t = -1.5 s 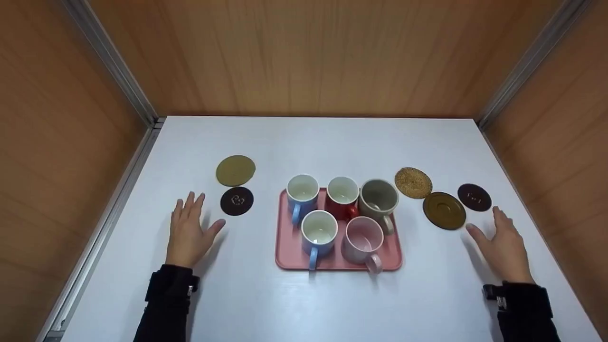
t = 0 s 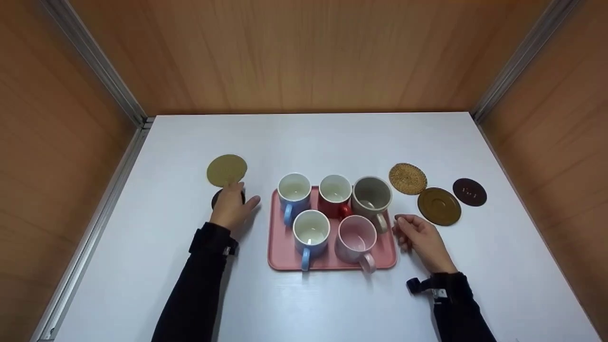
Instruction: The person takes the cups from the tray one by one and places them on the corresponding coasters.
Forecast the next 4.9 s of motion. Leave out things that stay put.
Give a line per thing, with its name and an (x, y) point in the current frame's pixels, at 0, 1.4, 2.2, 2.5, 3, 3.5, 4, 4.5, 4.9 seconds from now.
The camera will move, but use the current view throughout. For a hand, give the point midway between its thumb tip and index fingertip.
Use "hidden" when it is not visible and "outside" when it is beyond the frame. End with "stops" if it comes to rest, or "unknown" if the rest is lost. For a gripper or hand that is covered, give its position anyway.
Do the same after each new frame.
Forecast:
plain olive-gold coaster: (227, 170) (235, 163) (243, 152) stops
left hand: (246, 189) (240, 184) (246, 167) (247, 167) (250, 183) (241, 218) (246, 219) stops

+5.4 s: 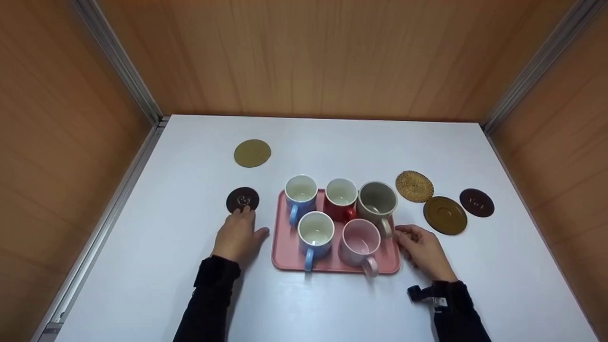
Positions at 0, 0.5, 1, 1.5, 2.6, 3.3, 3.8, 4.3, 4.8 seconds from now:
small dark brown coaster: (242, 200) (244, 199) (244, 199) (248, 199) (250, 199) (250, 199) (251, 199) (253, 198) (260, 192)

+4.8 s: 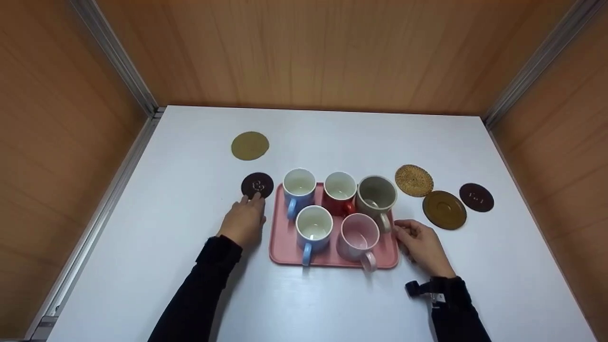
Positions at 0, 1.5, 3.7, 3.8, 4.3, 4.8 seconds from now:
small dark brown coaster: (257, 185) (269, 175) stops
left hand: (258, 209) (265, 190) (262, 216) (262, 219) (266, 227) (270, 234)

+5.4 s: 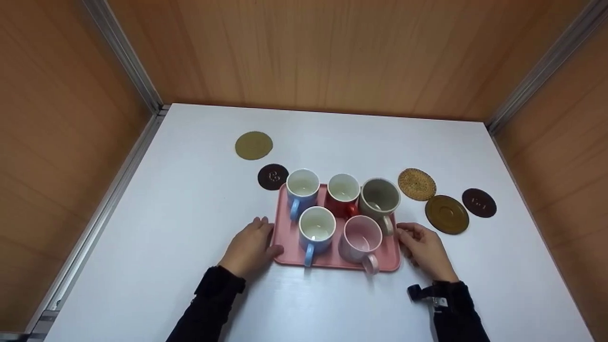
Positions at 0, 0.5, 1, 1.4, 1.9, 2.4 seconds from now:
patterned gold coaster: (417, 184) (417, 184) (417, 184) (416, 181) (405, 175) hidden
bronze ringed coaster: (447, 215) (447, 215) (457, 212) stops
right hand: (392, 229) (405, 217) (408, 208) (407, 202) (400, 195) unknown

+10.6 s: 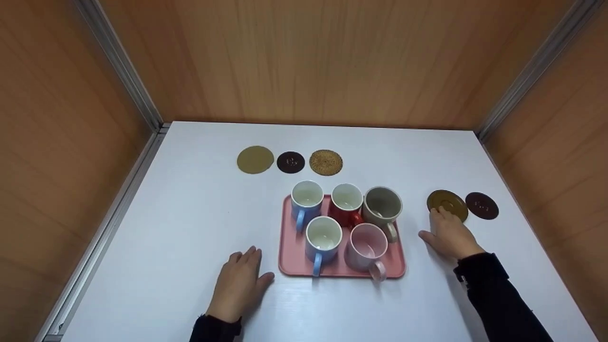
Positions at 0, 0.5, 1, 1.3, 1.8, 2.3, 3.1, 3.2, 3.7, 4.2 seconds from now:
bronze ringed coaster: (447, 207) (447, 207) (444, 201) (435, 191) (418, 177) (418, 176) (407, 174) (406, 173) (393, 172) (388, 171)
left hand: (262, 263) (264, 235) (275, 230) (279, 236) (285, 243) stops
right hand: (423, 222) (423, 229) (420, 225) (413, 214) (399, 200) (402, 200) (397, 200) (397, 199) (392, 199) (387, 194)

